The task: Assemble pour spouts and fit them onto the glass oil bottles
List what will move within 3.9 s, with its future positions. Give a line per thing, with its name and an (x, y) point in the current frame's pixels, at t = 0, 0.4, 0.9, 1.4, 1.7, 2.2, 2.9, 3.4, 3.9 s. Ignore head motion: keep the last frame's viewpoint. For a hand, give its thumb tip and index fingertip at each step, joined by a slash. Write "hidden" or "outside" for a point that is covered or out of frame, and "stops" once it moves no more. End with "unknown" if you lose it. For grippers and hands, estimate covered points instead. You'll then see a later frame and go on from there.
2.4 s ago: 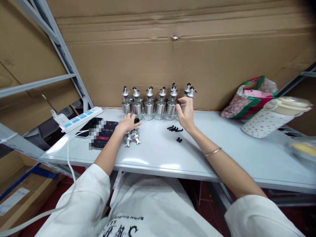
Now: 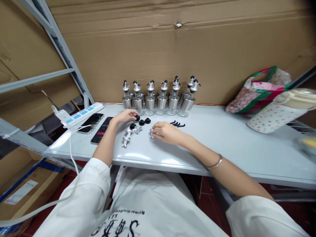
silver pour spout body: (125, 142) (125, 142) (125, 142) (125, 142) (125, 142) (125, 142) (121, 142) (161, 123) (167, 125)
left hand: (137, 119)/(139, 117) (139, 120)/(138, 116) (139, 118)/(137, 116) (128, 137)/(139, 124) (135, 136)/(141, 129) (141, 134)/(143, 128) (141, 119)/(139, 118) (157, 110)/(161, 109) (167, 132)/(169, 121)
right hand: (153, 135)/(153, 137) (153, 135)/(152, 136) (153, 135)/(152, 136) (153, 135)/(152, 136) (153, 135)/(152, 136) (152, 137)/(145, 132) (131, 152)/(124, 146) (161, 128)/(162, 126) (167, 123)/(166, 118)

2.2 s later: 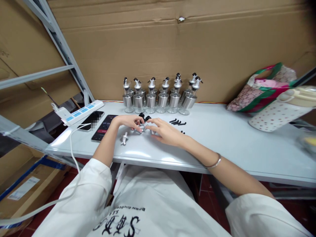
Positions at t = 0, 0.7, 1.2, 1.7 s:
silver pour spout body: (124, 139) (123, 140) (162, 122) (167, 123)
left hand: (142, 132)/(144, 127) (142, 117)/(140, 116) (158, 108)/(162, 107) (168, 131)/(170, 119)
right hand: (152, 135)/(146, 130) (131, 150)/(125, 144) (162, 126)/(163, 124) (168, 121)/(167, 116)

